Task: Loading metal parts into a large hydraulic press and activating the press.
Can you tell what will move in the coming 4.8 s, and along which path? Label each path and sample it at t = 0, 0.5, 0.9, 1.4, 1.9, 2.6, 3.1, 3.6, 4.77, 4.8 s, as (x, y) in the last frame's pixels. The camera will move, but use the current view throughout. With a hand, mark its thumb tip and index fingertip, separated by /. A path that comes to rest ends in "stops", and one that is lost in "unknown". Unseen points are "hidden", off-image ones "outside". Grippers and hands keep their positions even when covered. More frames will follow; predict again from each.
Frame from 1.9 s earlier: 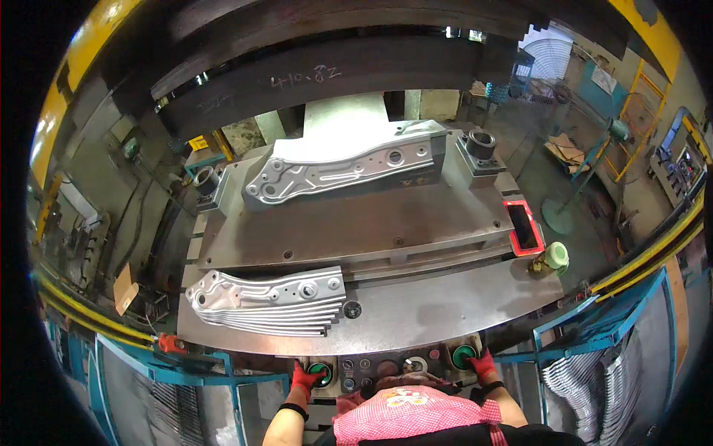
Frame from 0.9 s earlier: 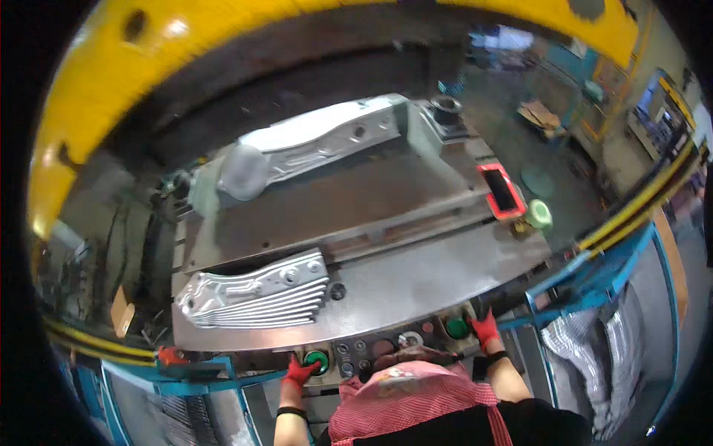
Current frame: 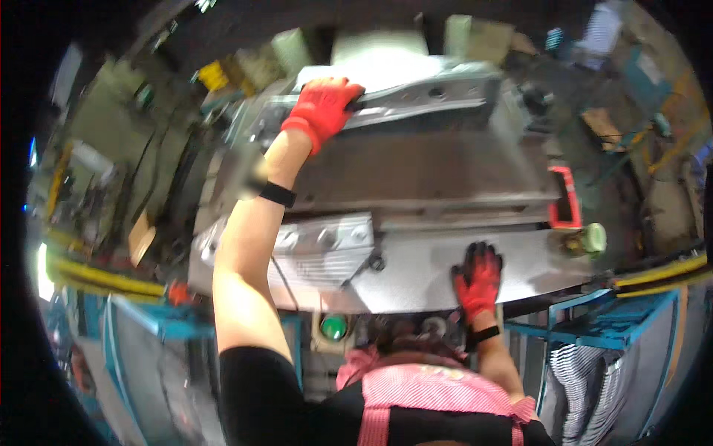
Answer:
stamped metal bracket: (373, 108) (272, 226) (286, 231) (283, 224) (283, 224) (295, 232) (298, 267) (320, 259) (359, 311) (357, 311)
stack of stamped metal brackets: (299, 250) (299, 250) (299, 250) (299, 250) (299, 250) (290, 253) (283, 290) (302, 287) (361, 316) (359, 316)
left hand: (346, 106)/(359, 91) (254, 225)/(270, 205) (273, 232)/(275, 206) (250, 227)/(227, 210) (250, 229)/(226, 212) (222, 224)/(235, 224) (225, 286)/(237, 283) (245, 286)/(260, 292) (317, 343)/(332, 339) (316, 344)/(332, 339)
right hand: (457, 274)/(479, 245) (463, 270)/(480, 244) (475, 266)/(490, 242) (460, 265)/(476, 246) (412, 277)/(422, 255) (270, 268)/(269, 246) (296, 294)/(300, 280) (306, 287)/(307, 277) (347, 337)/(383, 320) (349, 338)/(384, 319)

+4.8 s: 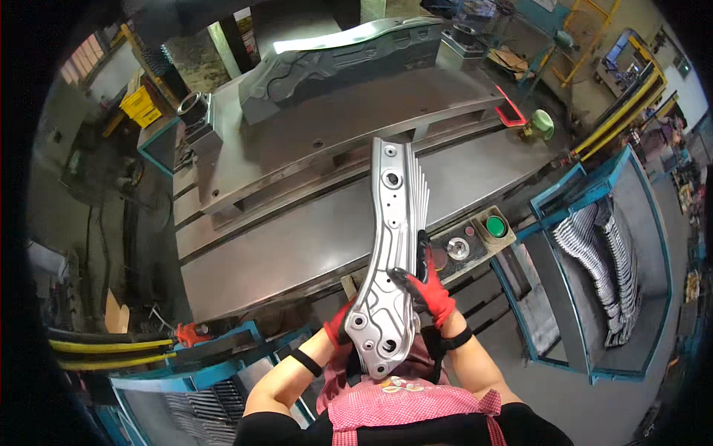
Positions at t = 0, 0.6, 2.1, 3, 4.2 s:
stamped metal bracket: (390, 256) (400, 245) (295, 413) outside hidden
stack of stamped metal brackets: (397, 256) (407, 245) (297, 399) outside (233, 441)
left hand: (373, 302)/(383, 292) (397, 243)/(419, 245) (288, 435)/(285, 413) outside outside
right hand: (402, 277)/(422, 246) (411, 256)/(430, 225) (356, 415)/(312, 396) outside (314, 367)/(298, 351)

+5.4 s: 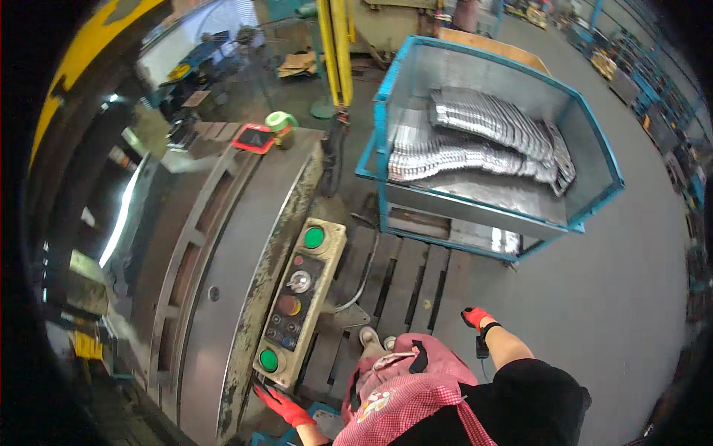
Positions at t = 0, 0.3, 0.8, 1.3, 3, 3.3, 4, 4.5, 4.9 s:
bunch of stamped metal brackets: (448, 109) (448, 109) (448, 109) (448, 109) (437, 116) (437, 121) (431, 140) (431, 141) (440, 150)
left hand: (270, 390)/(256, 384) (261, 314)/(248, 303) (320, 235)/(308, 221) (426, 157)/(417, 148) (421, 127)/(428, 129) (426, 140)/(428, 133) (416, 143)/(411, 148) (431, 147)/(414, 139) (437, 171)/(418, 158)
right hand: (461, 313)/(464, 316) (462, 341)/(464, 344) (468, 320)/(467, 324) (488, 223)/(486, 229) (442, 120)/(447, 130) (448, 159)/(438, 161) (449, 149)/(449, 153) (450, 170)/(437, 168) (445, 174)/(433, 173)

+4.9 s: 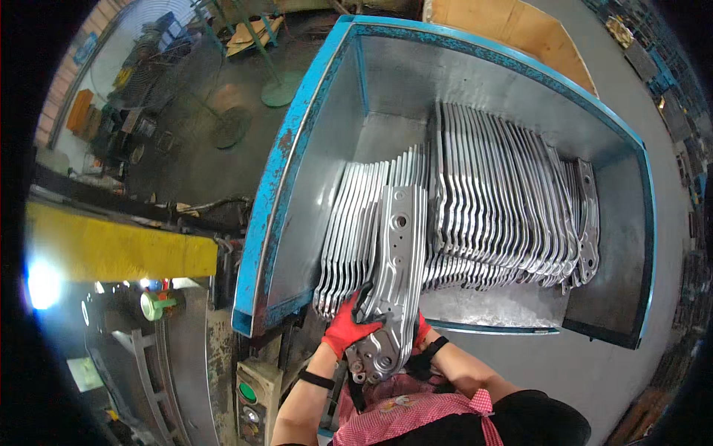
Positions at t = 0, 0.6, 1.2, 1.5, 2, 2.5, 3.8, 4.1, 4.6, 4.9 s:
bunch of stamped metal brackets: (393, 284) (396, 288) (399, 287) (395, 294) (404, 292) (402, 313) outside (226, 440) (196, 424) (177, 414)
left hand: (382, 329)/(360, 287) (378, 339)/(363, 314) (379, 342)/(369, 318) (374, 342)/(358, 317) (371, 352)/(363, 333) (370, 365)/(357, 349) outside outside (186, 434)/(180, 422) (205, 431)/(181, 418)
right hand: (401, 305)/(383, 308) (411, 300)/(391, 305) (432, 283)/(403, 293) (424, 287)/(398, 291) (411, 273)/(390, 278) (423, 282)/(401, 282) (262, 414)/(252, 409) (225, 406)/(221, 410) (204, 398)/(202, 398) (200, 397)/(199, 387)

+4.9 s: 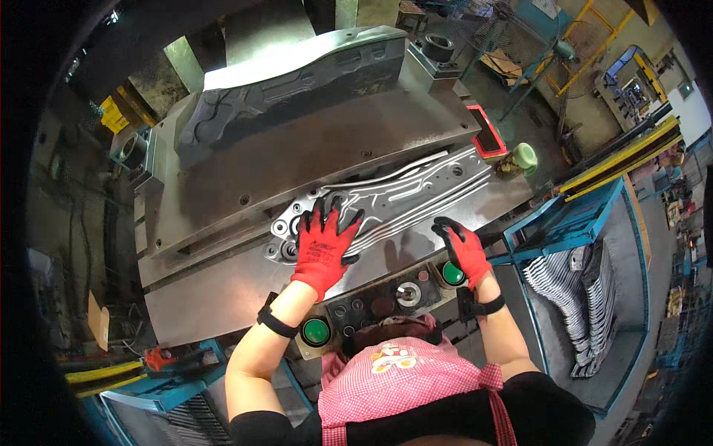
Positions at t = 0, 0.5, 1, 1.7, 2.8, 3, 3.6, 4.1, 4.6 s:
stamped metal bracket: hidden hidden hidden (409, 215) (414, 223) (420, 218) (303, 92) (281, 93) (278, 97)
left hand: (354, 260)/(360, 218) (346, 273)/(330, 237) (317, 324)/(278, 308) (286, 256)/(280, 241) (373, 282)/(346, 248) (369, 285)/(333, 250) (302, 298)/(250, 291) (292, 339)/(250, 343) (313, 321)/(282, 324)
right hand: (446, 230)/(441, 222) (418, 225)/(410, 173) (408, 218)/(379, 174) (431, 229)/(403, 186) (429, 240)/(410, 203) (437, 236)/(420, 196) (308, 121)/(280, 68) (292, 111)/(259, 68) (454, 179)/(473, 135)

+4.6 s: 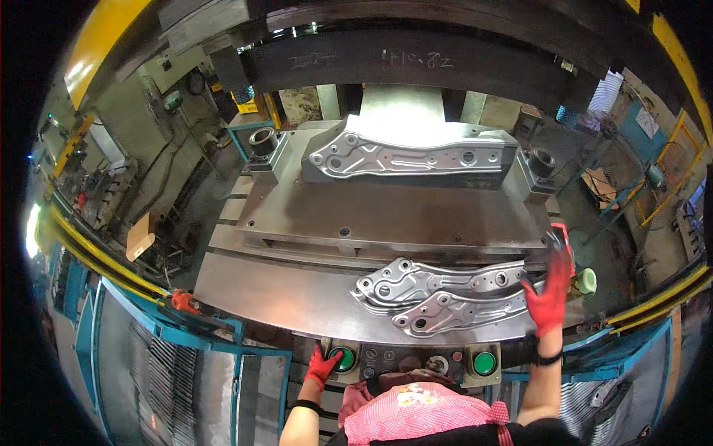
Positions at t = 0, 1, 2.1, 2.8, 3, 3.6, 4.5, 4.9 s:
stamped metal bracket: (407, 159) (407, 159) (407, 159) (407, 159) (411, 157) (309, 240) (283, 287) (283, 288)
stamped metal bracket: (474, 313) (474, 313) (474, 313) (474, 313) (477, 311) (478, 312) (456, 213) (408, 162)
left hand: (343, 355)/(313, 343) (339, 360)/(308, 335) (338, 356)/(310, 332) (367, 236)/(369, 200) (405, 179)/(411, 146) (280, 237)/(294, 224) (293, 291)/(281, 265) (289, 333)/(273, 310)
right hand: (524, 285)/(552, 251) (474, 366)/(498, 355) (477, 365)/(500, 356) (488, 330)/(491, 294) (485, 329)/(486, 294) (492, 326)/(493, 293) (473, 241)/(474, 192) (415, 157)/(398, 134)

